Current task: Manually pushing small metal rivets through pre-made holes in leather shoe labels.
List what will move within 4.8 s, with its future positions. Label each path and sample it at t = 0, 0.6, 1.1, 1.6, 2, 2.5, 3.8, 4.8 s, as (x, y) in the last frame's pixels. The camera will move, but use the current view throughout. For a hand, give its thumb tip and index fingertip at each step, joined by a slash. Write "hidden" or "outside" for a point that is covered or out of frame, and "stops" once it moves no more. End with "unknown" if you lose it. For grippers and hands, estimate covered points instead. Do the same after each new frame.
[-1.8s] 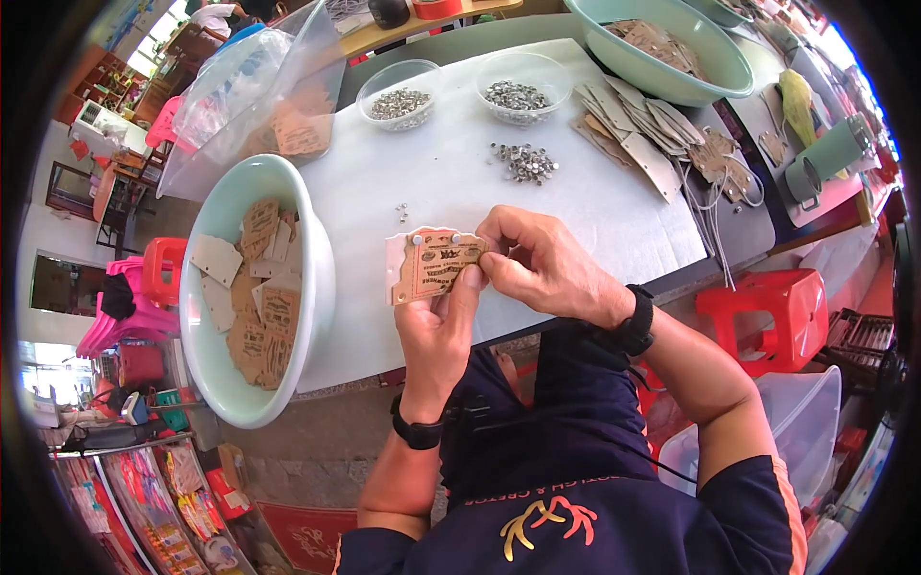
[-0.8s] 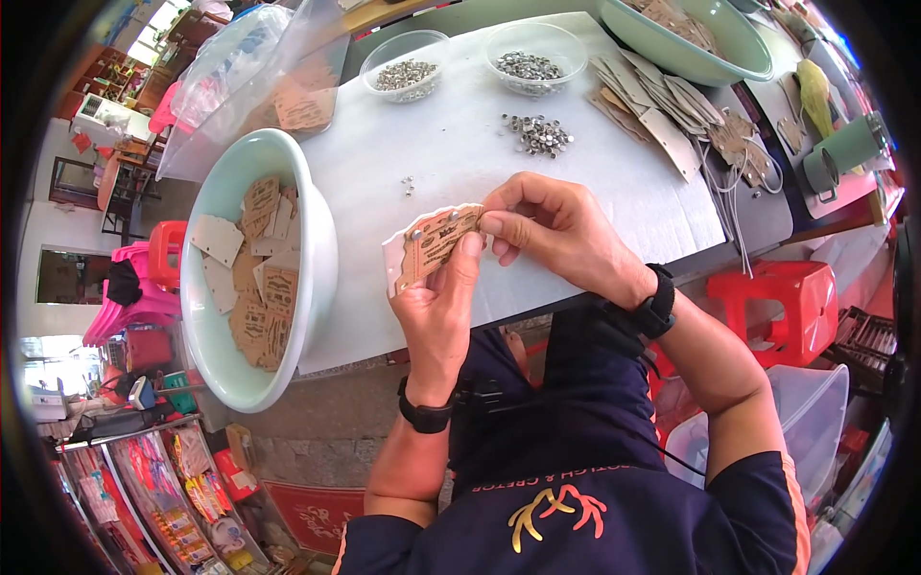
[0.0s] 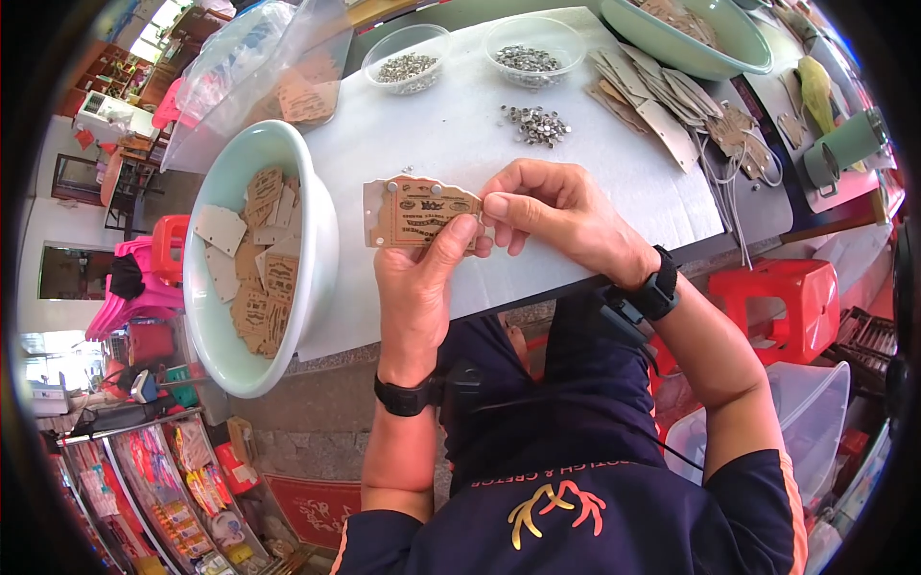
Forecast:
riveted brown label with white backing: (420, 211) (435, 198) (435, 196) (435, 198) (430, 206) (434, 213) (656, 2) hidden
left hand: (464, 219)/(462, 201) (470, 212)/(484, 197) (490, 212)/(486, 191) (495, 209)/(502, 212) (486, 211)/(474, 193) (491, 217)/(478, 201) (446, 194)/(462, 195) (467, 199)/(477, 199)
right hand: (492, 203)/(484, 213) (498, 188)/(488, 194) (500, 185)/(491, 199) (503, 182)/(496, 197) (501, 190)/(494, 203) (496, 198)/(493, 208) (693, 26)/(674, 33) (741, 96)/(736, 84)

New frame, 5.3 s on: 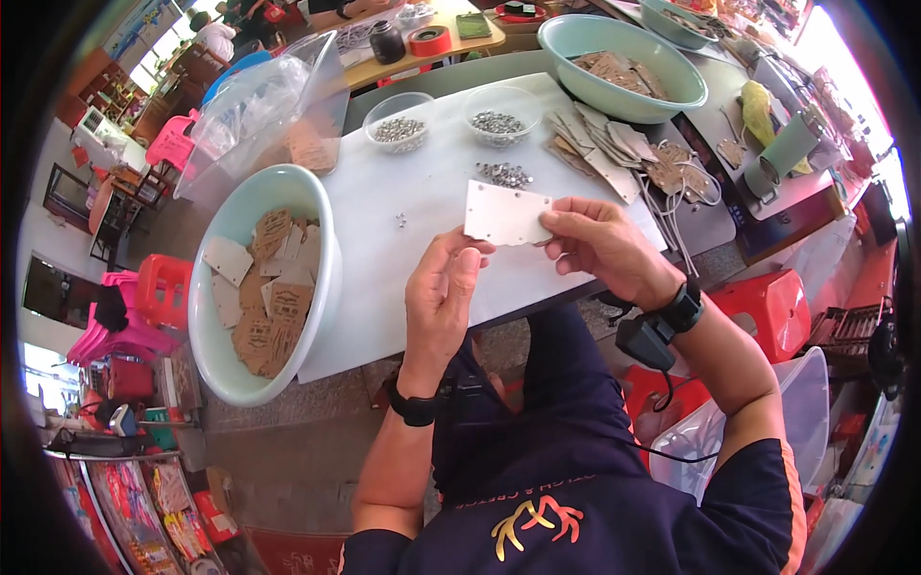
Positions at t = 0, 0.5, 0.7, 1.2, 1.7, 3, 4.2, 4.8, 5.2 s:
white leather backing piece: (507, 214) (480, 227) (458, 236) (431, 253) stops
brown printed leather label: hidden hidden hidden hidden hidden (578, 147) (511, 198) (493, 202) (514, 199)
left hand: (473, 252)/(481, 230) (434, 248)/(450, 218) (415, 241)/(447, 201) (400, 243)/(423, 206) (432, 260)/(423, 212) (437, 258)/(434, 210) (413, 246)/(435, 210) (426, 257)/(431, 210) (446, 275)/(445, 239)
right hand: (551, 214)/(540, 223) (519, 235)/(513, 224) (510, 267)/(504, 246) (545, 253)/(541, 238) (649, 156)/(642, 146) (609, 137)/(590, 134) (541, 190)/(541, 209) (524, 204)/(513, 213) (543, 203)/(530, 209)

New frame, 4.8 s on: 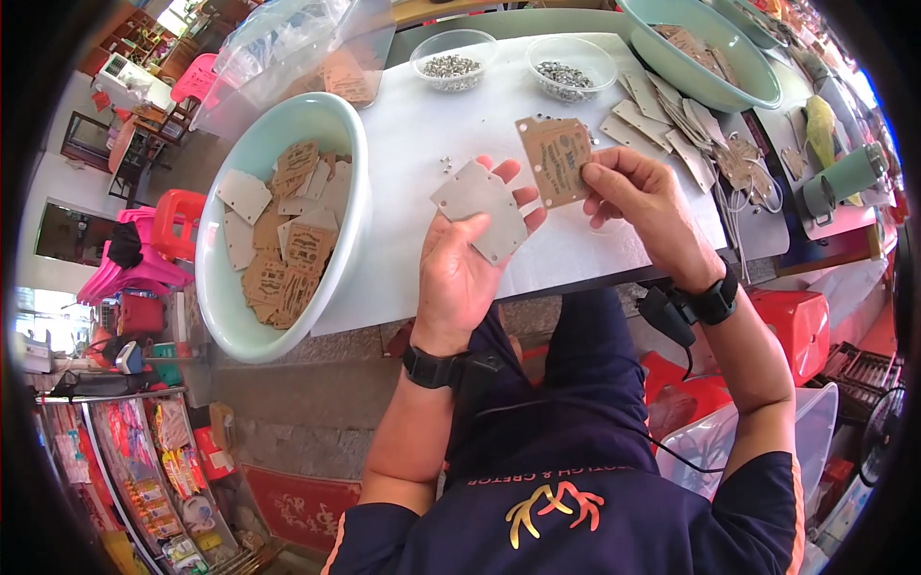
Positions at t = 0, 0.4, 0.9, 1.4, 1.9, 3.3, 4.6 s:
white leather backing piece: (481, 210) (484, 212) (520, 246) (510, 202) (512, 196) (505, 212) (498, 189)
brown printed leather label: (557, 160) (580, 161) (589, 162) (595, 163) (568, 183) (516, 207) (535, 205)
left hand: (474, 210)/(484, 158) (496, 235)/(501, 193) (542, 266)/(559, 261) (517, 226)/(520, 208) (514, 219)/(518, 187) (501, 202)/(520, 181) (497, 197)/(509, 176)
right hand: (594, 169)/(577, 176) (612, 171)/(595, 175) (615, 178)/(601, 174) (619, 182)/(605, 179) (602, 186)/(589, 188) (551, 173)/(541, 192) (568, 204)/(552, 170)

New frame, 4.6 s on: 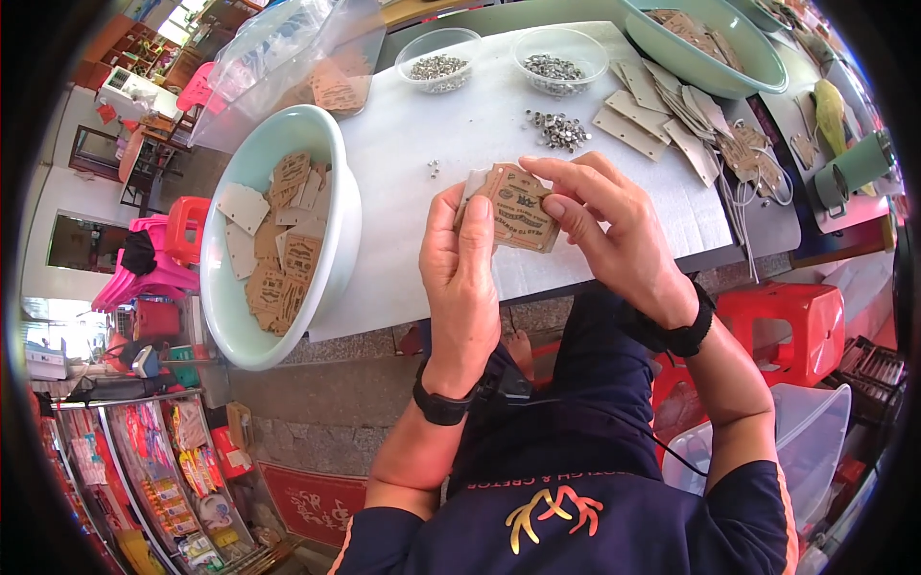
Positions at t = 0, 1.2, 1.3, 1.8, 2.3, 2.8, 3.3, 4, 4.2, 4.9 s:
white leather backing piece: (478, 194) (472, 196) (472, 195) (483, 197) (473, 192) (475, 195) (473, 199) (446, 214) stops
brown printed leather label: (518, 208) (520, 212) (522, 211) (532, 211) (525, 210) (526, 208) (525, 209) (497, 220) stops
left hand: (476, 203)/(490, 180) (485, 204)/(493, 186) (485, 202)/(493, 187) (469, 202)/(493, 188) (467, 201)/(492, 190) (475, 200)/(504, 186) (488, 201)/(499, 184) (457, 219)/(475, 200) (462, 222)/(474, 199) (467, 218)/(477, 202)
right hand: (553, 205)/(535, 171) (549, 203)/(547, 202) (553, 203)/(549, 199) (564, 198)/(558, 192) (559, 197)/(563, 179) (558, 193)/(563, 177) (554, 196)/(561, 176) (527, 201)/(523, 210) (525, 198)/(524, 209) (531, 213)/(530, 216)

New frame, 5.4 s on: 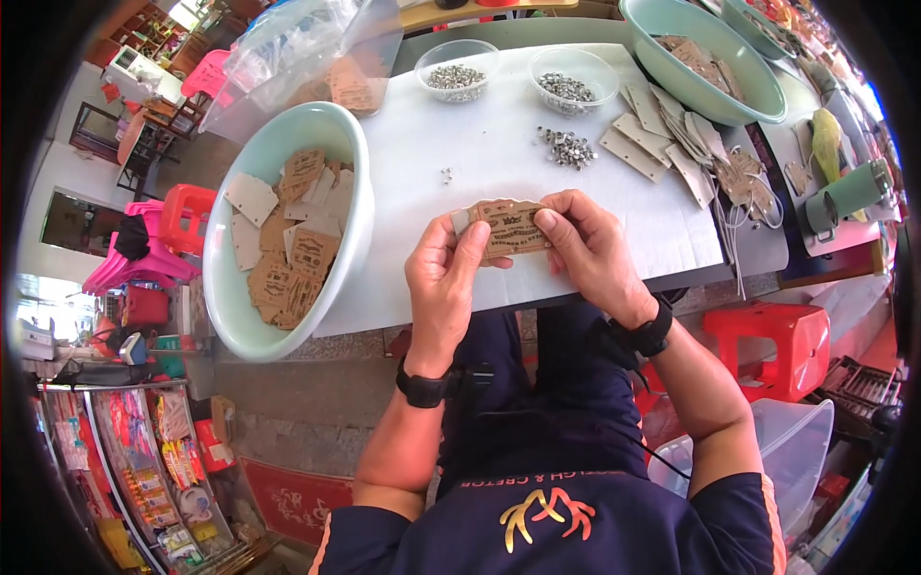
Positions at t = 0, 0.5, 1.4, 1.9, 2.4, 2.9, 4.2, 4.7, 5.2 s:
white leather backing piece: (462, 221) (466, 223) (460, 220) (471, 182) (457, 184) (456, 195) stops
brown printed leather label: (509, 229) (510, 229) (506, 228) (519, 190) (502, 192) (514, 181) (506, 194) (504, 198) (503, 201)
left hand: (481, 226)/(492, 216) (482, 224)/(494, 212) (479, 221)/(489, 209) (475, 180)/(500, 173) (460, 183)/(481, 176) (435, 191)/(460, 182) (474, 194)/(481, 178) stops
right hand: (540, 217)/(535, 220) (539, 215)/(535, 215) (534, 223)/(532, 217) (550, 172)/(545, 180) (525, 162)/(520, 179) (537, 156)/(528, 164) (528, 176)/(527, 172) (525, 178)/(524, 171) (528, 183)/(523, 182)

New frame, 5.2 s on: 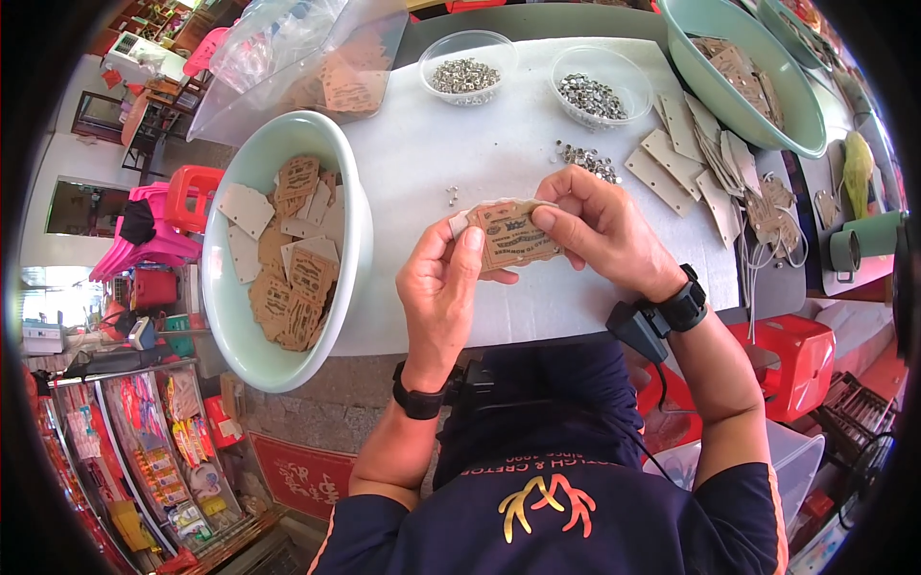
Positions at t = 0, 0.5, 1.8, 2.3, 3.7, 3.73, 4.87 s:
white leather backing piece: (459, 224) (479, 217) (486, 207) (481, 213) (475, 274) stops
brown printed leather label: (512, 234) (530, 229) (541, 228) (538, 235) (519, 302) stops
left hand: (473, 229)/(488, 209) (498, 222)/(508, 202) (508, 210)/(516, 202) (505, 219)/(514, 204) (488, 287)/(499, 270) stops
right hand: (541, 216)/(536, 209) (550, 201)/(532, 217) (555, 200)/(535, 224) (551, 205)/(534, 225) (458, 179)/(465, 176) (457, 178)/(465, 175) (531, 176)/(538, 177)

